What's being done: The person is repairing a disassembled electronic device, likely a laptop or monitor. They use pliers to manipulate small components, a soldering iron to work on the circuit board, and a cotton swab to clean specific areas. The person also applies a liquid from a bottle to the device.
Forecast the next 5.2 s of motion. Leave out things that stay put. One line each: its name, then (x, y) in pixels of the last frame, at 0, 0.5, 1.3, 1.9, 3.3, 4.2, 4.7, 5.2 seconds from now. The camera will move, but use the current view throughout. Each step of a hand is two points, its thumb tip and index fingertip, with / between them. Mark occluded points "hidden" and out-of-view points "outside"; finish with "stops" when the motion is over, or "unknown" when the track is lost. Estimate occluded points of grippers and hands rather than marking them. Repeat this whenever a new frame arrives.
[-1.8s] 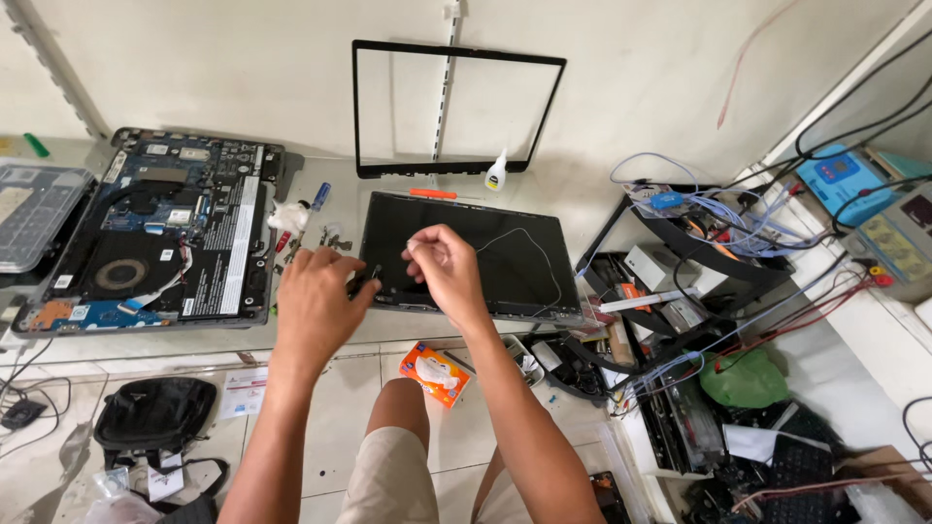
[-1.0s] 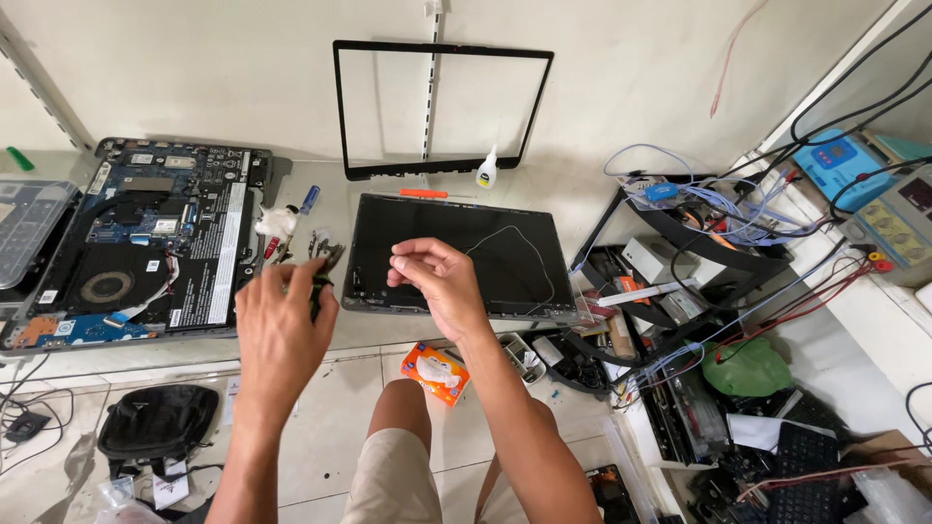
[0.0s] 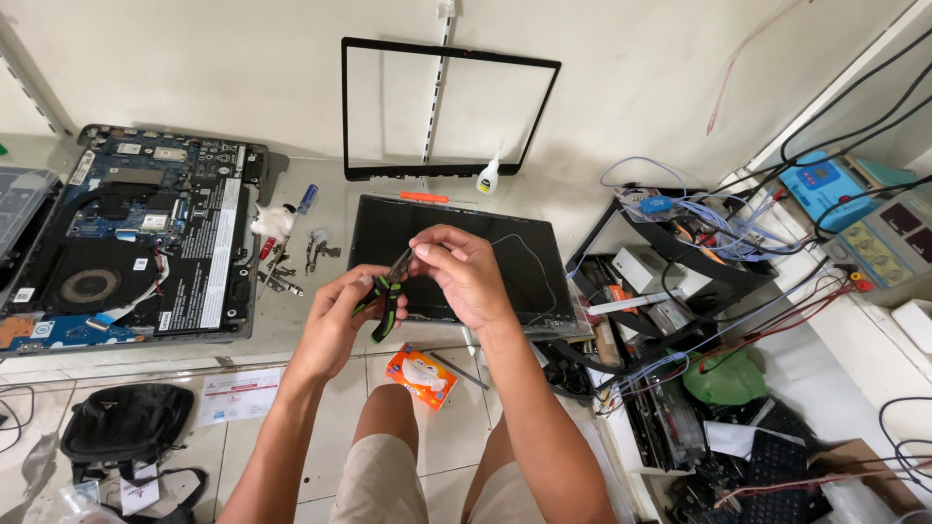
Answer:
green and black needle-nose pliers: (387, 290) (372, 292) (346, 290) (335, 288) (308, 269) stops
long blue-handled screwdriver: (297, 218) (297, 218) (297, 218) (297, 218) (310, 211) (308, 203) (334, 193) (336, 192)
left hand: (369, 277)/(399, 271) (354, 278)/(386, 272) (328, 264)/(366, 293) (316, 260)/(349, 295) (281, 257)/(334, 260) stops
right hand: (416, 250)/(413, 243) (398, 251)/(395, 242) (367, 247)/(368, 241) (362, 242)/(356, 241) (329, 208)/(333, 209) (310, 221)/(314, 216) (334, 207)/(332, 206) (329, 204)/(338, 206)

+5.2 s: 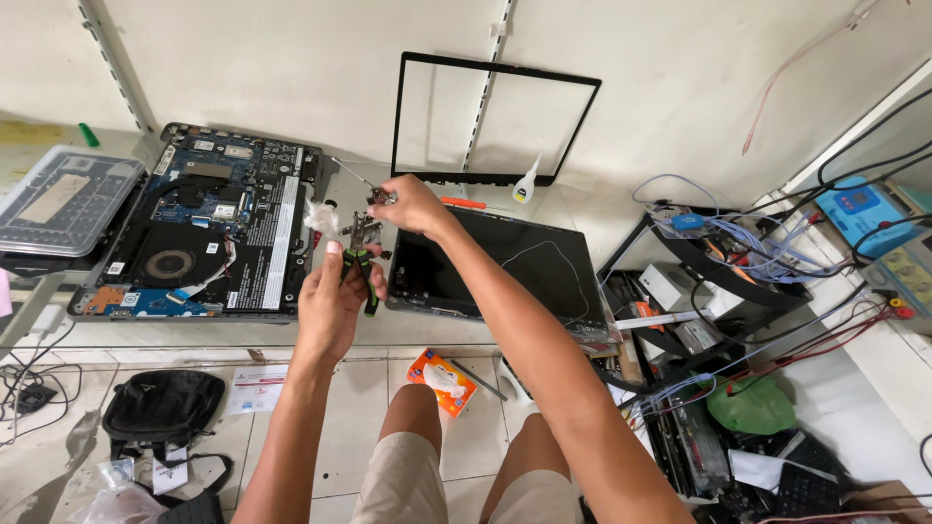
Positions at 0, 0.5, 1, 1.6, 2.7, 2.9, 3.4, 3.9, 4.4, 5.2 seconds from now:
green and black needle-nose pliers: (357, 256) (356, 257) (360, 257) (379, 239) (385, 248) (386, 249) (392, 246) (393, 247) (391, 249) (387, 265)
long blue-handled screwdriver: (382, 194) (380, 191) (402, 180) (455, 199) (467, 255) (471, 257) (478, 251) (475, 253) (478, 251) (413, 163)
left hand: (332, 245)/(378, 250) (332, 246)/(377, 250) (336, 244)/(378, 250) (363, 223)/(389, 236) (364, 227)/(398, 242) (367, 228)/(399, 244) (384, 228)/(401, 270) (387, 230)/(396, 278) (377, 230)/(400, 273) (371, 240)/(403, 270)
right hand: (375, 204)/(382, 206) (364, 216)/(374, 207) (401, 190)/(398, 189) (463, 225)/(456, 235) (499, 287)/(483, 294) (502, 286)/(487, 291) (514, 274)/(495, 284) (507, 279)/(486, 282) (510, 278)/(490, 285) (413, 222)/(411, 220)

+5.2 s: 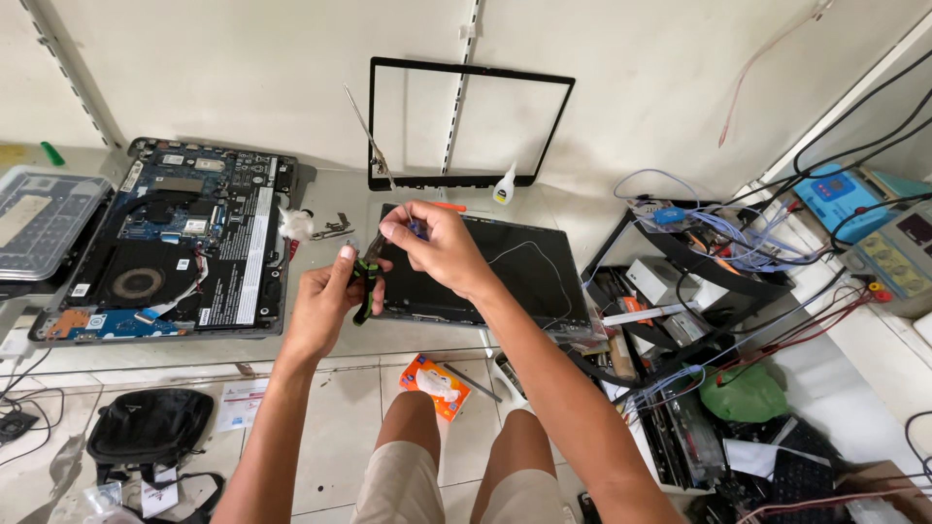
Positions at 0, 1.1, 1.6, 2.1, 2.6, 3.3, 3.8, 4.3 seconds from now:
long blue-handled screwdriver: (384, 167) (378, 173) (450, 247) (443, 285) (452, 284) stops
left hand: (347, 247)/(383, 276) (349, 242)/(375, 285) (328, 250)/(369, 280) (337, 250)/(375, 284) (350, 256)/(385, 293) (347, 261)/(377, 305) stops
right hand: (389, 227)/(388, 225) (381, 227)/(379, 225) (484, 290)/(465, 277) (484, 322)/(467, 311) (498, 320)/(472, 316) (504, 307)/(481, 319) (495, 310)/(476, 325) (496, 316)/(473, 323)

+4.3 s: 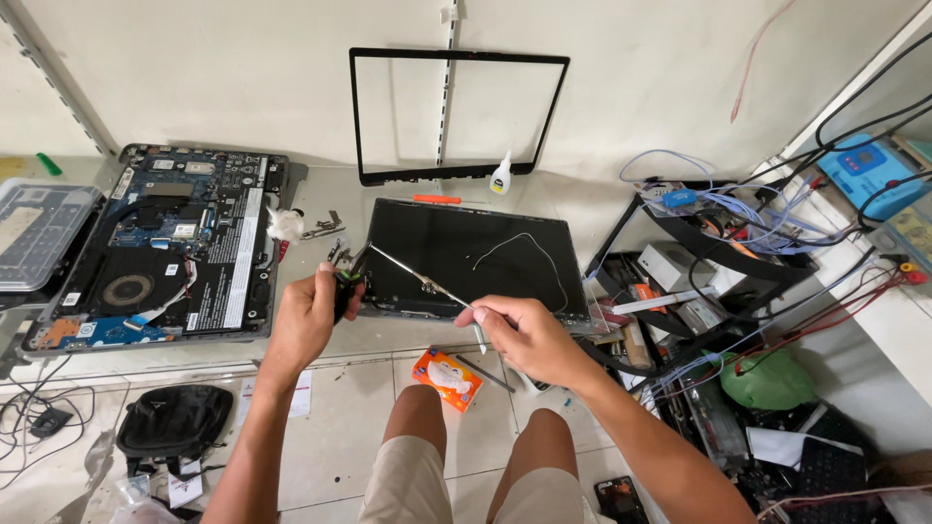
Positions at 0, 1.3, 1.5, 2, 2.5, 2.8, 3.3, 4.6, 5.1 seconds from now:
green and black needle-nose pliers: (347, 281) (334, 285) (302, 253) (304, 259) (306, 264) stops
long blue-handled screwdriver: (435, 287) (370, 183) (416, 162) (458, 202) (451, 203) (442, 214) (422, 224) (377, 263) (363, 293)
left hand: (329, 263)/(364, 307) (316, 265)/(362, 292) (279, 250)/(326, 251) (330, 286)/(303, 276) (341, 260)/(313, 233) (402, 270)/(400, 271) (400, 273)/(403, 276) (363, 305)/(372, 305) (375, 318)/(375, 314)
right hand: (480, 315)/(458, 323) (372, 238)/(370, 232) (396, 228)/(394, 219) (426, 267)/(423, 251) (414, 268)/(414, 255) (412, 270)/(408, 255) (416, 281)/(414, 271) (378, 301)/(372, 294) (379, 317)/(377, 309)

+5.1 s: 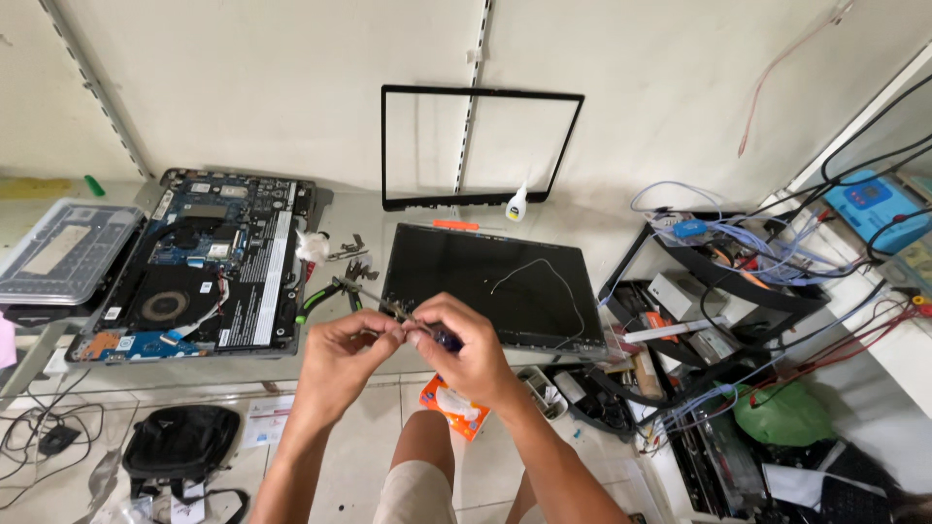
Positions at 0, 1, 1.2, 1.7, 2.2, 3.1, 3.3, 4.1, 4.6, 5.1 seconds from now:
green and black needle-nose pliers: (335, 288) (349, 290) (346, 290) (345, 276) (401, 289) (380, 297) (376, 293) (360, 294) stops
long blue-handled screwdriver: (398, 311) (474, 295) (496, 293) (462, 257) (466, 194) (418, 189) (413, 188) (408, 205) (445, 295) (441, 299)
left hand: (405, 337)/(406, 333) (362, 320)/(332, 295) (359, 322)/(332, 308) (343, 294)/(346, 298) (371, 278)/(385, 313) (356, 289)/(369, 317) (352, 289)/(377, 308) (339, 282)/(383, 301) (337, 282)/(374, 309) (340, 282)/(375, 312)
right hand: (412, 335)/(410, 328) (462, 336)/(455, 334) (479, 336)/(474, 332) (444, 303)/(440, 302) (438, 248)/(436, 245) (407, 253)/(407, 249) (401, 250)/(401, 247) (422, 258)/(410, 248) (479, 335)/(461, 311) (480, 341)/(463, 318)

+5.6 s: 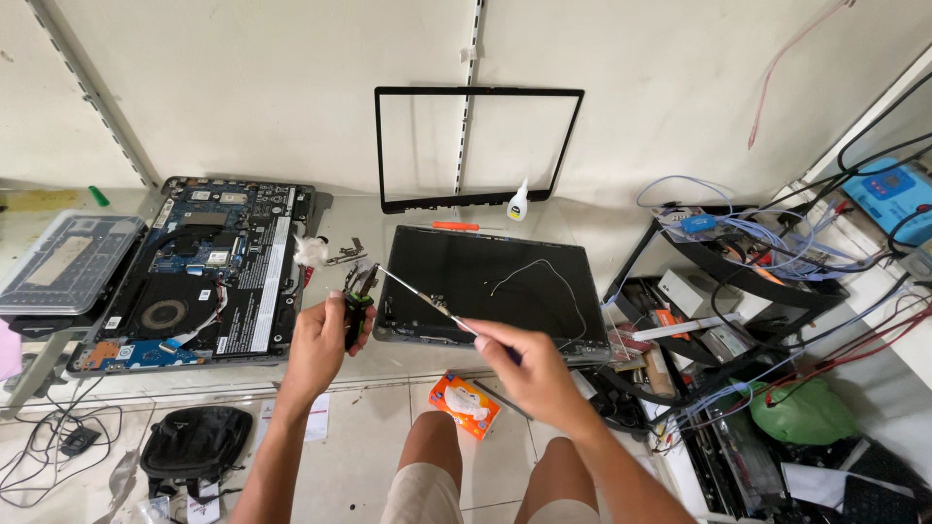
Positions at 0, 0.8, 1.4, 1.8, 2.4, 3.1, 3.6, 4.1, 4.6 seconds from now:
green and black needle-nose pliers: (357, 301) (359, 302) (349, 301) (345, 299) (342, 292) (343, 294) (338, 289) (325, 286) (323, 287)
long blue-handled screwdriver: (443, 309) (446, 303) (437, 302) (431, 289) (428, 281) (427, 286) (449, 297) stops
left hand: (340, 291)/(376, 320) (342, 293)/(376, 323) (330, 295)/(365, 323) (325, 293)/(362, 318) (322, 285)/(360, 309) (325, 286)/(362, 313) (316, 283)/(358, 303) (307, 280)/(350, 297) (303, 281)/(345, 297)
right hand: (480, 338)/(461, 322) (496, 328)/(464, 323) (483, 338)/(468, 313) (479, 304)/(470, 304) (467, 299)/(468, 303) (460, 301)/(458, 303) (480, 308)/(480, 306) (482, 304)/(479, 298) (466, 304)/(467, 285)

